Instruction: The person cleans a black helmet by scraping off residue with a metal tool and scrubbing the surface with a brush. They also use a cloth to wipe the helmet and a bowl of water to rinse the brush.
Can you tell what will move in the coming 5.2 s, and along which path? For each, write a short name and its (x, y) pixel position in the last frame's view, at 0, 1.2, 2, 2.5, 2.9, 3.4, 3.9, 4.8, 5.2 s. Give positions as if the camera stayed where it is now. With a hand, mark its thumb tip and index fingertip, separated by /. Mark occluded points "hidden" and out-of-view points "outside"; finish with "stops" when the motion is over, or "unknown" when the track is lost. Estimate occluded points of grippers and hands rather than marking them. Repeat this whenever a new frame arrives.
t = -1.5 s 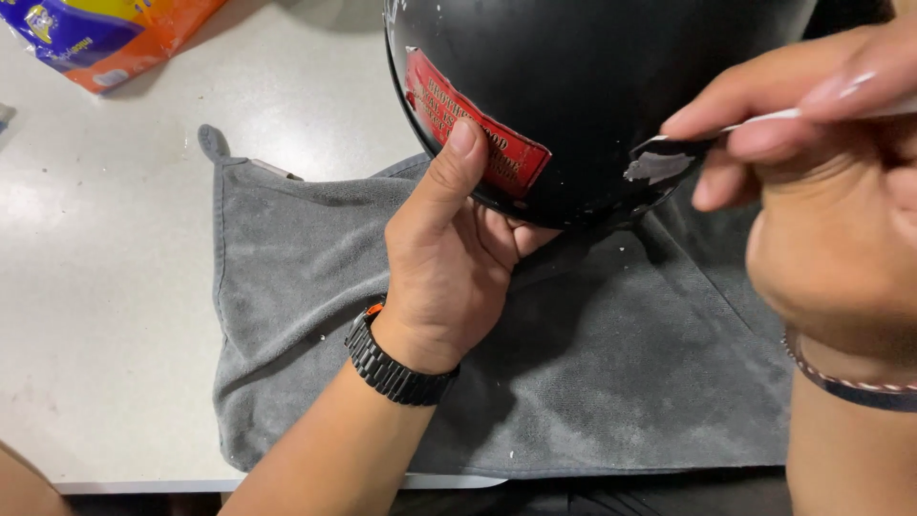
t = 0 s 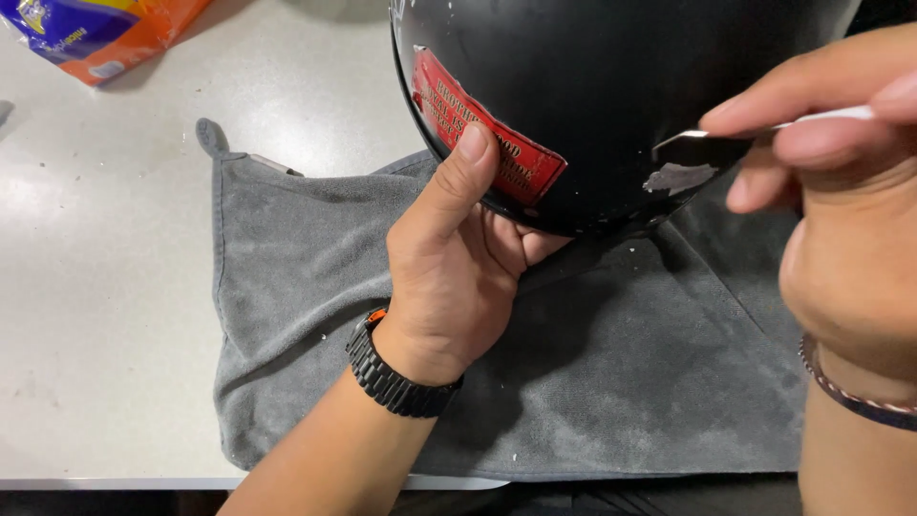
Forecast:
black helmet with red sticker: (609, 93) (610, 91) (614, 93) outside (612, 1) (605, 5) (608, 1) outside outside
white-handled metal pick tool: (853, 113) (848, 124) (832, 143) outside outside outside outside outside outside
left hand: (484, 136)/(547, 109) (483, 134)/(542, 106) (480, 149)/(543, 130) (478, 141)/(536, 109) (477, 138)/(535, 104) (472, 134)/(534, 104) (474, 132)/(537, 108) (524, 173)/(547, 117) (506, 159)/(548, 119)
right hand: (730, 109)/(763, 175) (772, 103)/(809, 138) (785, 133)/(824, 141) (816, 58)/(891, 113) (821, 93)/(867, 138) (782, 116)/(818, 164) (805, 104)/(828, 177) (742, 148)/(790, 196) (688, 174)/(714, 203)

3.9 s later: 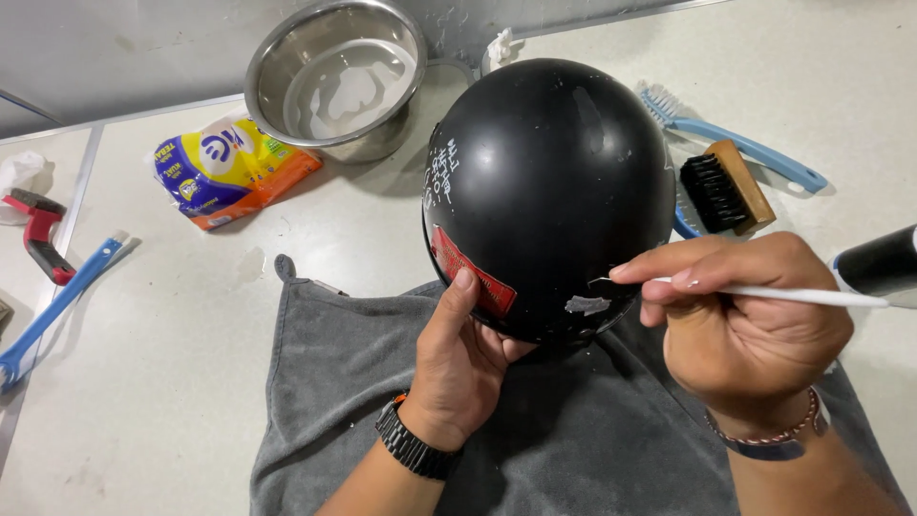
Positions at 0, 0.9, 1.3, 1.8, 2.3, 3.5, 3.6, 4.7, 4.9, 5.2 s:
black helmet with red sticker: (549, 201) (555, 195) (556, 198) (558, 201) (563, 222) (528, 206) (519, 209) (508, 206) stops
white-handled metal pick tool: (781, 292) (741, 301) (702, 321) (688, 331) (647, 350) (729, 272) (732, 282) (694, 308) (695, 306) (698, 301)
left hand: (472, 271)/(513, 255) (502, 296)/(519, 261) (491, 288)/(520, 262) (491, 288)/(516, 269) (491, 286)/(517, 274) (466, 290)/(502, 262) (463, 299)/(495, 258) (490, 290)/(497, 237) stops
right hand: (649, 262)/(663, 301) (614, 285)/(643, 311) (582, 299)/(599, 314) (572, 303)/(591, 315) (549, 321)/(561, 325) (634, 278)/(677, 275) (648, 281)/(683, 280) (626, 292)/(603, 284) (621, 295)/(599, 288) (616, 284)/(597, 288)

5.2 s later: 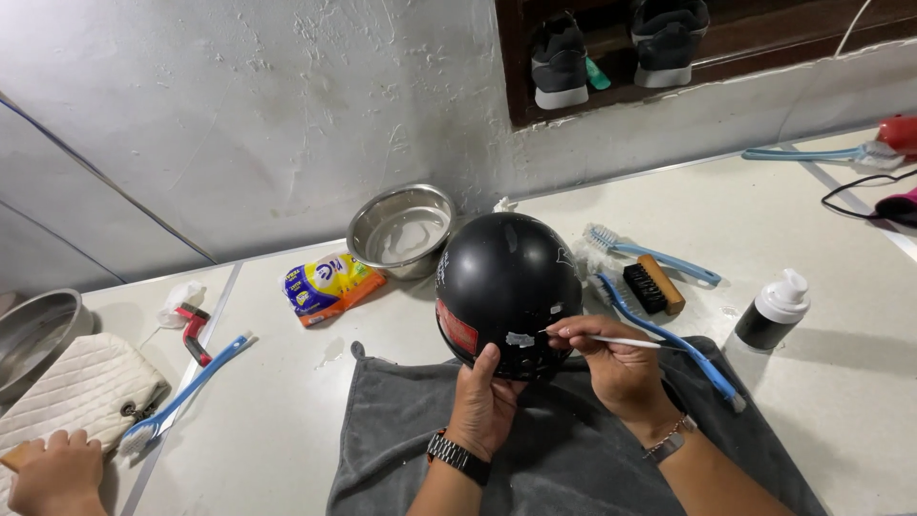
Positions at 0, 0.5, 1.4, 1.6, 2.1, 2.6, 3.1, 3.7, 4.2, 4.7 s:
white-handled metal pick tool: (620, 341) (624, 338) (615, 343) (619, 342) (618, 344) (614, 348) (634, 335) (660, 322) (588, 426) (553, 394)
right hand: (573, 335)/(561, 337) (571, 333)/(561, 339) (561, 330)/(555, 343) (564, 328)/(557, 341) (561, 331)/(555, 343) (559, 331)/(554, 345) (581, 325)/(574, 331) (626, 315)/(613, 319) (548, 398)/(534, 393) (517, 361)/(521, 353)

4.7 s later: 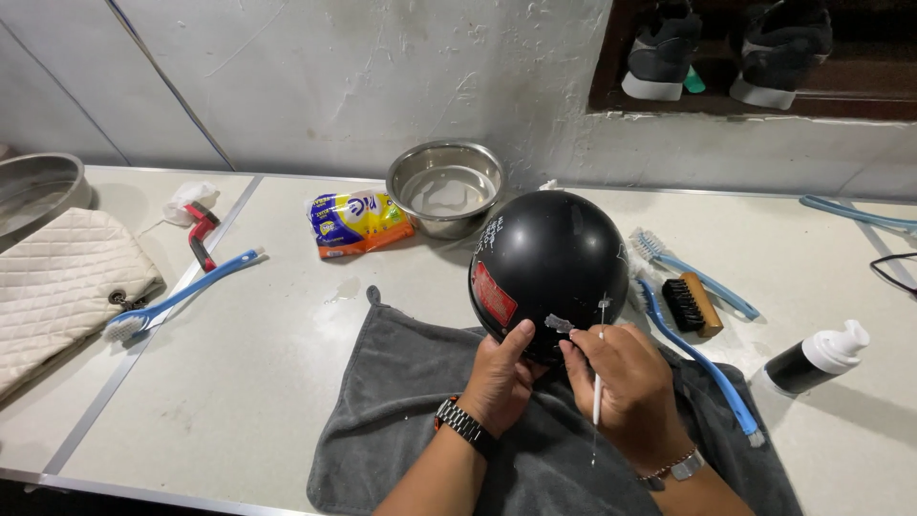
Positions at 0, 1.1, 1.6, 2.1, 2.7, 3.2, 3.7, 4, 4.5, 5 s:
white-handled metal pick tool: (598, 384) (581, 375) (658, 398) (659, 392) (648, 382) (642, 381) (642, 379) (644, 380) (642, 380) (634, 385)
right hand: (564, 343)/(572, 336) (559, 331)/(566, 335) (628, 361)/(613, 351) (612, 371)/(599, 365) (604, 354)/(583, 362) (602, 353)/(579, 365) (600, 350)/(578, 365) (602, 349)/(582, 364) (597, 351)/(579, 365) (583, 357)/(569, 372)

